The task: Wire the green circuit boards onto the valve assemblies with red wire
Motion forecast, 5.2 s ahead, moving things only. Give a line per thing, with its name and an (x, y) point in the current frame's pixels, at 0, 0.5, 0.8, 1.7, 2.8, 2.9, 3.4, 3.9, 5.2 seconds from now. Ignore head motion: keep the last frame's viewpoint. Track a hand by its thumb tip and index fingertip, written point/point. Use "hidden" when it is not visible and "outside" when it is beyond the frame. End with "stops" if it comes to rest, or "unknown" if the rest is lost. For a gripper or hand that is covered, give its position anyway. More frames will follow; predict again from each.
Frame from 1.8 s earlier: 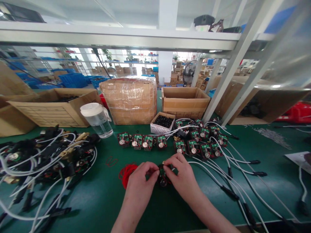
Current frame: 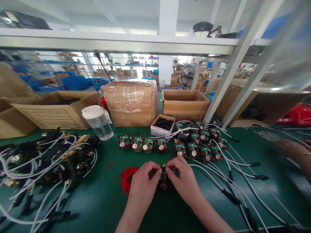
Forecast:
left hand: (159, 169)/(160, 172) (159, 170)/(161, 171) (159, 170)/(161, 171) (157, 187)/(159, 169) (158, 190)/(159, 169) (157, 189)/(158, 169) (153, 196)/(153, 167) (153, 195)/(154, 168) (154, 195)/(157, 169)
right hand: (169, 169)/(166, 170) (171, 169)/(168, 169) (173, 171)/(168, 169) (176, 186)/(168, 167) (175, 189)/(168, 168) (177, 189)/(168, 168) (165, 127)/(164, 126) (159, 127)/(160, 124) (176, 178)/(176, 171)

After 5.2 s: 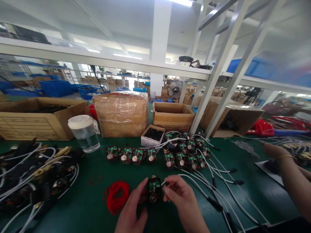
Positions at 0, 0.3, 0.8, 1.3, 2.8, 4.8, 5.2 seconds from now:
valve assembly with green board and white cable: (155, 190) (154, 189) (154, 189) (154, 189) (154, 191) hidden (205, 164)
small black plastic part: (166, 184) (169, 184) (170, 188) (163, 193) (158, 190) hidden hidden
left hand: (143, 210)/(146, 181) (143, 211)/(147, 181) (142, 211)/(147, 181) (141, 212)/(148, 181) (151, 200)/(153, 178) (91, 188)/(92, 164) (22, 217)/(22, 199)
right hand: (165, 188)/(165, 182) (169, 187)/(166, 181) (169, 189)/(168, 186) (165, 195)/(161, 192) (159, 191)/(160, 192) unknown

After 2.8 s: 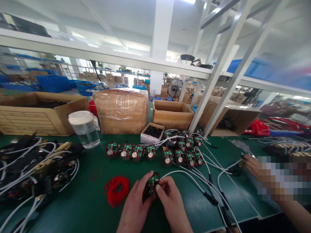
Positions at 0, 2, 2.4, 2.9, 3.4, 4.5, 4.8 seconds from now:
valve assembly with green board and white cable: (153, 185) hidden (203, 160) stops
valve assembly with green board and white cable: hidden (44, 185) (41, 187) hidden hidden (155, 187) (149, 185)
left hand: (150, 193)/(152, 173) (92, 182)/(93, 158) (25, 207)/(23, 190) unknown

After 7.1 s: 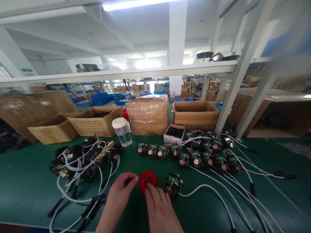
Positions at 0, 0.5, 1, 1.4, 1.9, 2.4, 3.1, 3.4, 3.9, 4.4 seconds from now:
valve assembly with green board and white cable: (173, 185) (173, 185) (173, 186) (180, 185) stops
thin red wire pieces: (138, 178) (129, 168) (145, 181) (156, 183) (174, 194) (181, 193) (181, 189) (176, 181) (176, 179) (179, 183)
left hand: (139, 177)/(137, 179) (127, 166)/(126, 167) (147, 179)/(144, 180) (156, 181)/(155, 181) (176, 191)/(173, 194) (174, 191)/(177, 195) (179, 194)/(177, 187) (180, 185)/(176, 179) (164, 164)/(171, 171) (168, 172)/(176, 179)
right hand: (154, 206)/(145, 191) (150, 203)/(144, 192) (177, 199)/(174, 170) (187, 196)/(176, 170) (180, 194)/(178, 194) (185, 191)/(187, 195) (186, 186)/(183, 189) (181, 184)/(175, 180) (179, 182)/(179, 181) (181, 185)/(180, 185)

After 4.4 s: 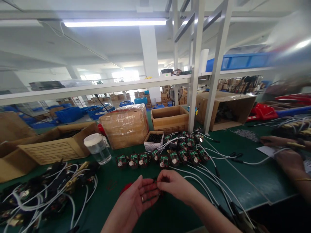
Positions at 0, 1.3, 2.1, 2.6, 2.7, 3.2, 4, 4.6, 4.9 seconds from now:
thin red wire pieces: (156, 185) (155, 175) (153, 173) (150, 181) (151, 187) (150, 198) stops
left hand: (145, 177)/(154, 182) (155, 181)/(157, 179) (154, 179)/(158, 180) (158, 191)/(160, 193) (163, 202)/(164, 206) (143, 216)/(149, 207) outside/(155, 223) (159, 209)/(163, 203) (154, 208)/(160, 210)
right hand: (158, 186)/(158, 186) (162, 184)/(163, 185) (165, 176)/(165, 177) (167, 179)/(166, 179) (170, 181)/(169, 181) (179, 193)/(177, 195) (189, 219)/(176, 217) (177, 209)/(173, 212) (178, 209)/(173, 210)

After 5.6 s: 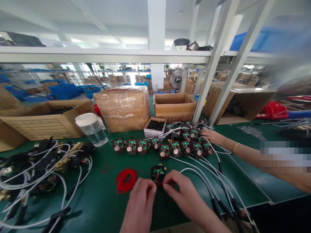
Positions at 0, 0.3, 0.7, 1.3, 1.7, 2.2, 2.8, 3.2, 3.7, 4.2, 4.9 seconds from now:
thin red wire pieces: (159, 186) (156, 176) (156, 175) (156, 177) (155, 171) (155, 165) (155, 164) (156, 163) (156, 164) (154, 166) (152, 166)
left hand: (153, 186)/(155, 192) (153, 176)/(157, 173) (153, 177)/(155, 181) (152, 179)/(154, 185) (151, 173)/(154, 178) (151, 171)/(153, 175) (151, 169)/(153, 172) (153, 168)/(157, 167) (153, 168)/(155, 171) stops
right hand: (166, 186)/(165, 188) (164, 177)/(162, 179) (164, 175)/(161, 178) (163, 182)/(160, 183) (163, 176)/(162, 178) (161, 171)/(160, 173) (163, 169)/(161, 171) (164, 167)/(161, 168) (166, 167)/(160, 168) (163, 170)/(160, 169) (162, 170)/(159, 170)

